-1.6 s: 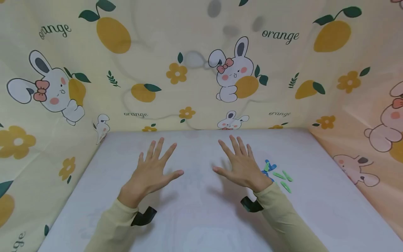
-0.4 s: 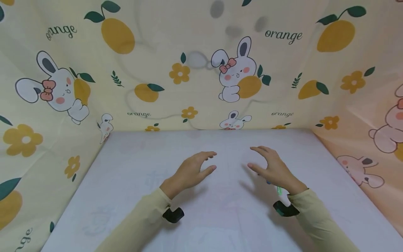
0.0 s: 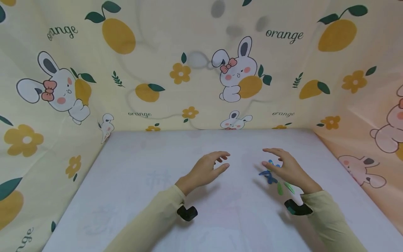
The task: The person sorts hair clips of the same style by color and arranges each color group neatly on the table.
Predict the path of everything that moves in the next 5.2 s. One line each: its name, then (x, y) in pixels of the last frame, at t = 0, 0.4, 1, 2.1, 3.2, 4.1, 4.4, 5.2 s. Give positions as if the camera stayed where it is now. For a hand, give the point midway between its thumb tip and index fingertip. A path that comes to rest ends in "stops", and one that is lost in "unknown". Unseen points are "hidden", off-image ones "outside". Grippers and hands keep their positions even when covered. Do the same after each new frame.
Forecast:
left hand: (233, 160) (247, 162) (262, 168) (270, 172) stops
right hand: (266, 157) (271, 158) (274, 160) (275, 166) stops

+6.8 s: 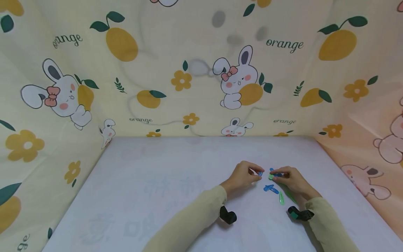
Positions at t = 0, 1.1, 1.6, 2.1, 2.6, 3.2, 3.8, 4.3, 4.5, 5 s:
blue snap hair clip: (260, 174) (222, 169) (205, 170) (199, 170) stops
left hand: (266, 174) (228, 168) (210, 170) (205, 171) (204, 171) (204, 171) (203, 170) stops

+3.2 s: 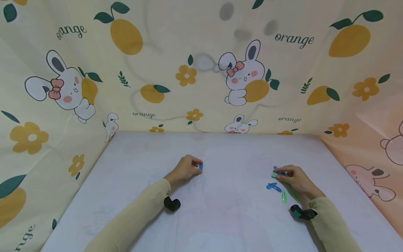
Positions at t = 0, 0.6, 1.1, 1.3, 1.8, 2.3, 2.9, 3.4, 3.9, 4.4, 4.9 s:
right hand: (278, 174) (278, 174) (278, 174) (278, 174) (278, 175) (278, 174) (286, 172) stops

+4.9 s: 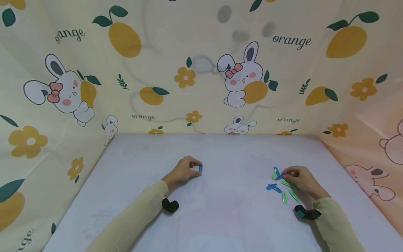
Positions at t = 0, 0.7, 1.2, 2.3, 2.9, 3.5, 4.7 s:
blue snap hair clip: (280, 177) (290, 170) (289, 162) (287, 156) (283, 157) (280, 157) (260, 158)
right hand: (286, 176) (293, 163) (296, 159) (290, 155) (287, 157) (285, 158) (262, 157)

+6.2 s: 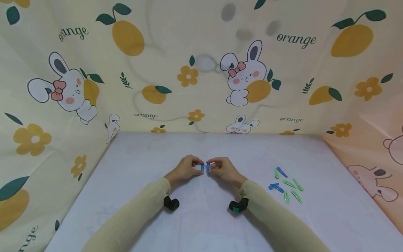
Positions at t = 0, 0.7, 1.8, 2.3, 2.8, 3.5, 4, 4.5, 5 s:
right hand: (212, 167) (210, 169) (211, 164) (221, 162) (239, 164) (271, 164) (285, 168) (284, 173) (284, 167)

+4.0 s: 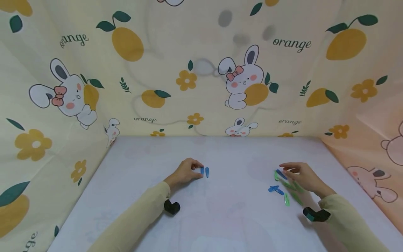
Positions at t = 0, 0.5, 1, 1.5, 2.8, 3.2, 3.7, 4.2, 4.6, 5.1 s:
blue snap hair clip: (281, 174) (281, 174) (281, 170) (278, 165) (231, 168) (220, 171) (213, 172) stops
right hand: (284, 170) (283, 175) (283, 169) (280, 164) (234, 167) (224, 170) (216, 171) stops

